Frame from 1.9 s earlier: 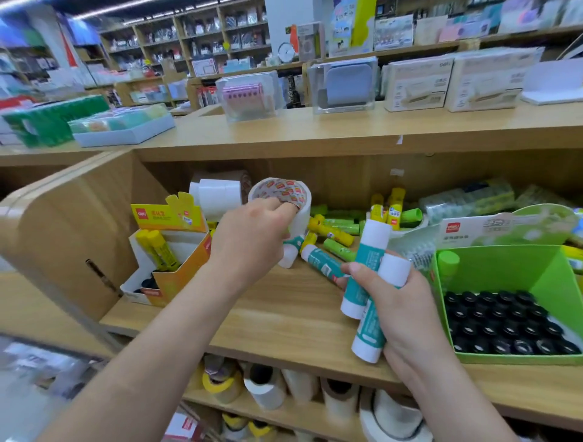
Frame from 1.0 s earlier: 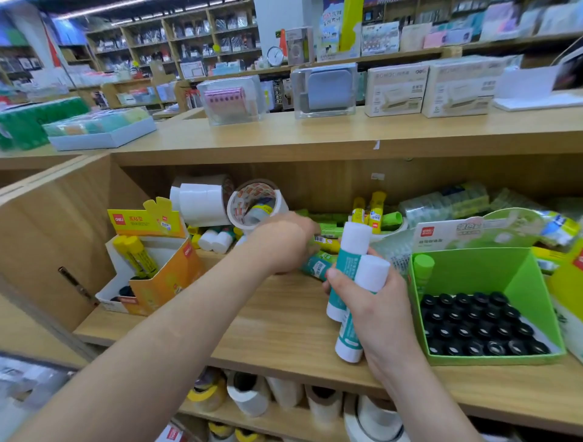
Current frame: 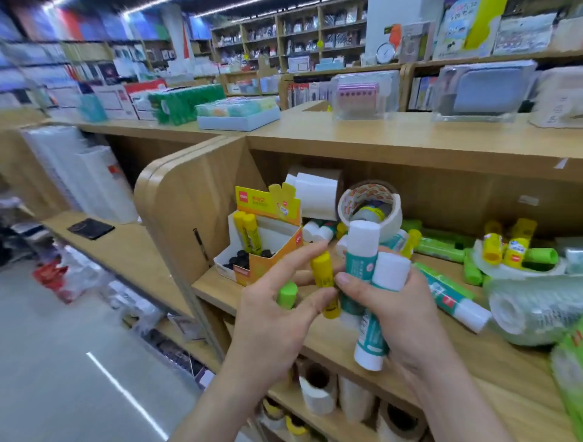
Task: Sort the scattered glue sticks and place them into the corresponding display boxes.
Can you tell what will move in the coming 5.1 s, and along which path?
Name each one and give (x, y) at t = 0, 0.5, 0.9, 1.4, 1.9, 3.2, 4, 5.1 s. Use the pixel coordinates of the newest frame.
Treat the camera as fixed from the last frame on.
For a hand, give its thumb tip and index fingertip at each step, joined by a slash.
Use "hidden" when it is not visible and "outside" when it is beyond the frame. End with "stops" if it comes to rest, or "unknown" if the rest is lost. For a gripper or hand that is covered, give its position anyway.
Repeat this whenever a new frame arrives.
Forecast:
teal and white glue stick: (359, 267) (280, 247) (289, 241) (293, 238) (307, 229) outside outside outside
teal and white glue stick: (381, 311) (317, 265) (320, 262) (323, 261) (331, 258) outside outside outside
yellow glue stick: (325, 284) (222, 215) (254, 231) (261, 231) stops
green glue stick: (288, 295) (191, 218) (248, 224) (238, 224) (225, 224) (509, 370) outside outside
left hand: (334, 290)/(331, 242) (236, 212)/(226, 194) (265, 231)/(267, 215) (253, 237)/(266, 216) (229, 209)/(236, 183) outside unknown
right hand: (330, 280)/(338, 258) (272, 267)/(270, 241) (275, 259)/(270, 235) (277, 256)/(275, 233) (295, 238)/(288, 216) outside outside outside

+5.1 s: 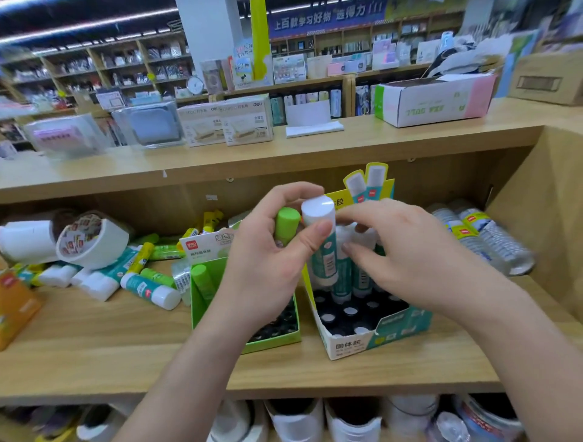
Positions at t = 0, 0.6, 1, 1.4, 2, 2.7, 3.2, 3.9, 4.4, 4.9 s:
teal and white glue stick: (322, 242) (320, 275) (319, 275) (314, 258) (314, 258) (314, 258) (314, 258) (314, 258) (314, 258) hidden
teal and white glue stick: (149, 290) (149, 290) (149, 290) (149, 290) (149, 290) (149, 290) (149, 290) (149, 290) (159, 295) (130, 307)
green glue stick: (286, 226) (301, 257) (301, 266) (219, 283) (246, 295) (218, 283) (214, 285) (207, 284) (204, 280) (204, 280)
left hand: (332, 219)/(326, 192) (324, 252)/(318, 235) (317, 255)/(319, 239) (226, 239)/(232, 246) (175, 284)/(178, 257) (187, 291)/(202, 262) (183, 287)/(202, 263) (166, 290)/(194, 253) (132, 304)/(157, 275) (114, 306)/(136, 287)
right hand: (342, 240)/(326, 222) (341, 239)/(323, 241) (348, 251)/(333, 254) (351, 248)/(329, 230) (240, 306)/(225, 255) (217, 285)/(211, 263) (220, 285)/(214, 278) (214, 283)/(205, 258) (143, 291)/(132, 271) (116, 319)/(133, 294)

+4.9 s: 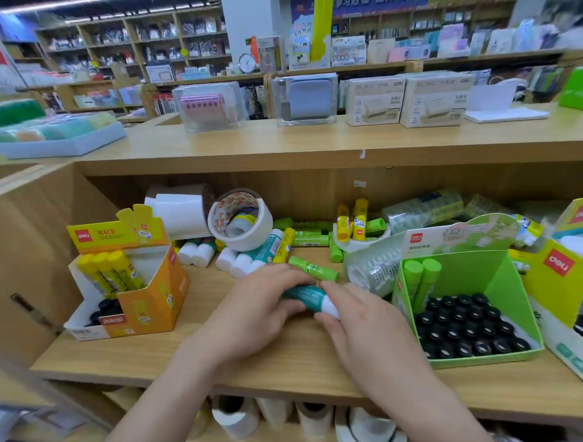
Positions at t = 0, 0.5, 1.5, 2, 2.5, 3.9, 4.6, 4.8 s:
teal and white glue stick: (312, 299) (346, 312) (342, 300) (329, 289) (329, 274) (296, 295) (200, 240) (168, 241)
green glue stick: (313, 269) (326, 273) (247, 261) (244, 270) (241, 278) (164, 335) (108, 337) (108, 347)
green glue stick: hidden hidden (247, 285) (237, 304) (228, 323) (135, 306) (102, 338) (94, 346)
yellow glue stick: (283, 246) (283, 246) (283, 246) (300, 274) (277, 248) (236, 260) (143, 249) (135, 267)
left hand: (303, 297)/(318, 277) (321, 279)/(329, 240) (236, 234)/(239, 223) (304, 284)/(281, 273) (268, 267)/(264, 277) (189, 280)/(202, 263) (122, 321)/(124, 296) (123, 334)/(131, 321)
right hand: (314, 312)/(317, 285) (349, 327)/(360, 306) (337, 320)/(346, 296) (325, 310)/(342, 302) (319, 280)/(331, 272) (248, 265)/(264, 245) (137, 238)/(148, 226) (121, 258)/(132, 240)

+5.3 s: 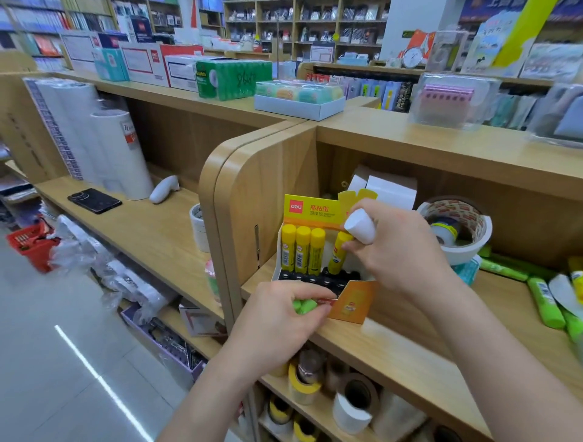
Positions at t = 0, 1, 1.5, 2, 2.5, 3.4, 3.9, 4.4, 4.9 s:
teal and white glue stick: (362, 227) (350, 239) (401, 282) (433, 308) (422, 305) (426, 361) (434, 331) (421, 300) (497, 340)
green glue stick: (308, 306) (316, 253) (316, 263) (378, 256) (372, 265) (379, 293) (380, 272) (357, 226) (459, 249)
green glue stick: (296, 305) (302, 294) (306, 287) (302, 273) (306, 329) (285, 269) (290, 248) (329, 196) (359, 216)
left hand: (329, 304)/(339, 293) (322, 242)/(336, 210) (295, 208)/(312, 202) (337, 246)/(350, 242) (366, 284)/(366, 259) (352, 266)/(346, 262) (351, 241)/(370, 245) (350, 202)/(352, 194) (446, 234)/(421, 207)
right hand: (340, 237)/(347, 215) (356, 250)/(353, 242) (337, 288)/(353, 261) (396, 257)/(396, 238) (383, 254)/(382, 235) (377, 319)/(373, 299) (366, 303)/(383, 283) (379, 298)/(377, 264) (446, 286)/(436, 266)

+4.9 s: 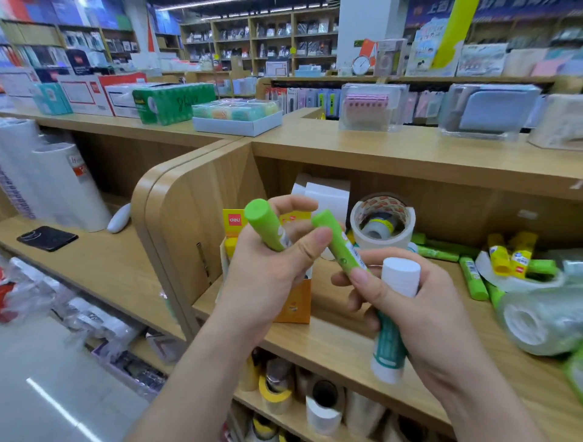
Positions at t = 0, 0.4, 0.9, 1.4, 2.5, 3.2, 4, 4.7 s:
teal and white glue stick: (394, 320) (575, 376) outside outside outside outside outside outside
green glue stick: (340, 244) (458, 323) outside outside outside stops
green glue stick: (267, 225) (394, 283) outside outside outside outside outside outside
left hand: (339, 232)/(324, 209) (479, 311)/(467, 269) outside outside outside outside outside outside
right hand: (347, 278)/(348, 261) (461, 334)/(491, 277) outside outside outside outside outside outside

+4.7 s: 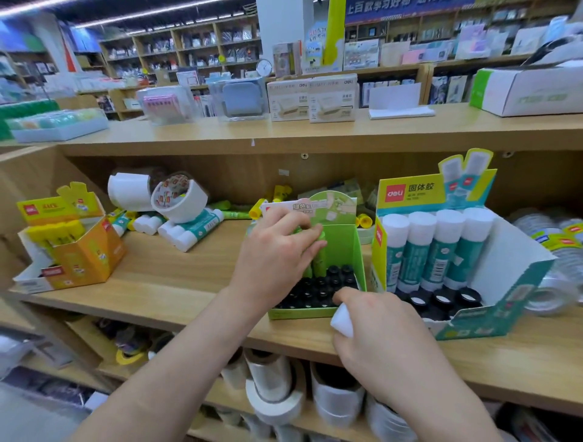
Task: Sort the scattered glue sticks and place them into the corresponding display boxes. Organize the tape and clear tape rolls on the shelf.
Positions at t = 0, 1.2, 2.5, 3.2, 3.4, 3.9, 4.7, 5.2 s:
white tape roll: (179, 198) (179, 198) (179, 198) (179, 198) (179, 198) (179, 198) (175, 198) (189, 228)
teal and white glue stick: (343, 321) (419, 285) (503, 261) (519, 259) (503, 263) hidden hidden hidden
left hand: (319, 234)/(314, 224) (393, 311)/(399, 282) (438, 271)/(471, 239) (430, 281)/(465, 244) (386, 293)/(403, 277) (195, 303)/(224, 279) (91, 267)/(74, 231) (70, 249)/(77, 231)
right hand: (339, 319)/(331, 299) (433, 250)/(427, 212) (521, 224)/(502, 233) (507, 239)/(493, 246) (473, 249)/(459, 218) (255, 290)/(245, 264) (182, 209)/(182, 198) (184, 245)/(195, 231)

